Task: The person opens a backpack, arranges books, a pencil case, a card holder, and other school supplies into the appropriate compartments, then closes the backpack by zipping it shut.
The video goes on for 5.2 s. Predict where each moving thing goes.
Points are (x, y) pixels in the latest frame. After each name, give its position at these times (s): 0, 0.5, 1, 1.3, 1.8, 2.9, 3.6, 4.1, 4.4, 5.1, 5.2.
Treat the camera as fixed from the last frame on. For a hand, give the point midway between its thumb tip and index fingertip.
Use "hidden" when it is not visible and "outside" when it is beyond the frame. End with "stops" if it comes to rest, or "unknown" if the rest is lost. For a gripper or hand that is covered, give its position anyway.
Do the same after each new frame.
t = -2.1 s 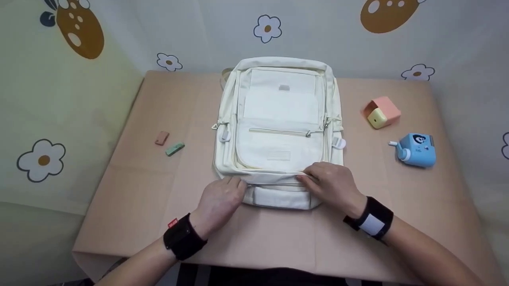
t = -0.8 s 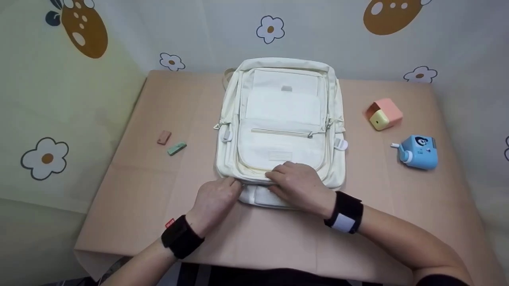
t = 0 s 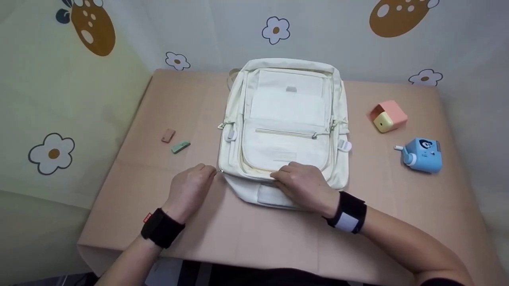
left hand: (212, 175) (217, 176) (214, 177) (212, 169) (210, 152) (210, 152) (213, 134) (212, 135) (214, 137) (230, 129) (241, 134)
right hand: (269, 183) (267, 184) (250, 183) (251, 181) (251, 181) (246, 183) (246, 184) (246, 184) (247, 185) (247, 190) (245, 193)

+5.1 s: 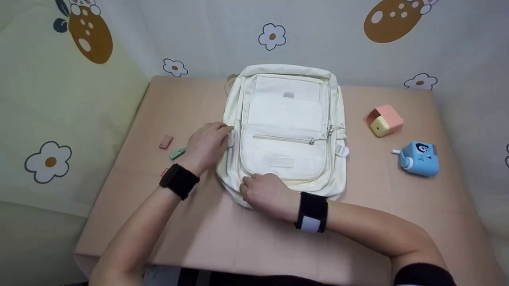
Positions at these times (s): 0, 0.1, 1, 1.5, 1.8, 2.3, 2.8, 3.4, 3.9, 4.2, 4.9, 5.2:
left hand: (227, 136) (239, 140) (254, 153) (265, 152) (302, 168) (317, 169) (316, 169) (316, 169) (316, 173) (308, 179) stops
right hand: (245, 197) (243, 199) (328, 130) (330, 132) (330, 133) (331, 135) (334, 140) (333, 150) (331, 151) (331, 151) (335, 167) (334, 168)

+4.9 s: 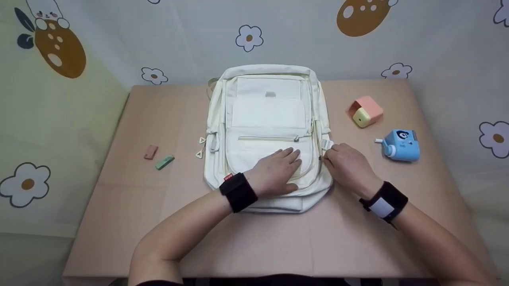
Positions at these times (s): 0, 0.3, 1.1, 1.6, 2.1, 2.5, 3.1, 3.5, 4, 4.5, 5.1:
left hand: (295, 176) (295, 176) (270, 187) (270, 186) (270, 186) (270, 187) (271, 185) (271, 185) (262, 190) (252, 189) (253, 187)
right hand: (322, 162) (321, 162) (323, 159) (322, 171) (325, 178) (323, 176) (324, 179) (317, 187) (316, 186) (317, 187) (303, 193)

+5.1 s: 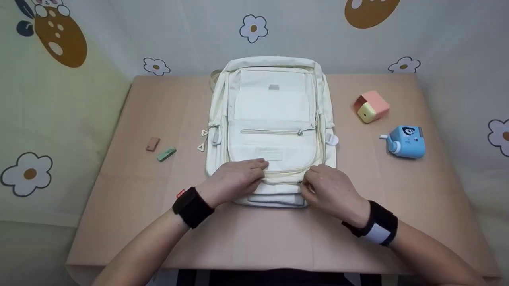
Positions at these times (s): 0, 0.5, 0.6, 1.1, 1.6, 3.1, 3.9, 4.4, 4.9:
left hand: (255, 181) (254, 183) (252, 184) (242, 183) (243, 180) (237, 179) stops
right hand: (305, 188) (301, 188) (302, 187) (302, 188) (291, 190) (269, 190) (250, 194) (268, 185) (276, 186)

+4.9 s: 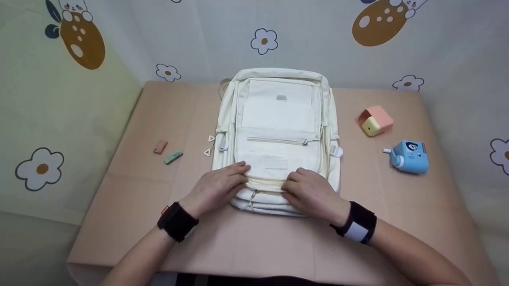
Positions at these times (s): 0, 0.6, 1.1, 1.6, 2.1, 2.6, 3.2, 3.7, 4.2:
left hand: (242, 185) (248, 197) (242, 191) (231, 186) (233, 189) (229, 185) (223, 166) stops
right hand: (280, 194) (281, 194) (282, 194) (281, 194) (269, 193) stops

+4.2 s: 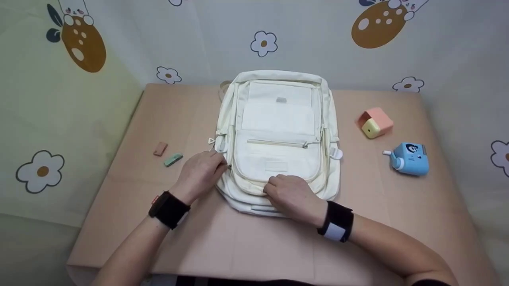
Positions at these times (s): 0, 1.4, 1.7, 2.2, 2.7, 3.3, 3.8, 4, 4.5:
left hand: (222, 168) (224, 147) (224, 139) (224, 126) (225, 127) (234, 156) (245, 149) (245, 147) (247, 137)
right hand: (266, 196) (266, 196) (267, 196) (267, 196) (265, 196) (267, 185) (270, 176) (273, 173) (312, 151)

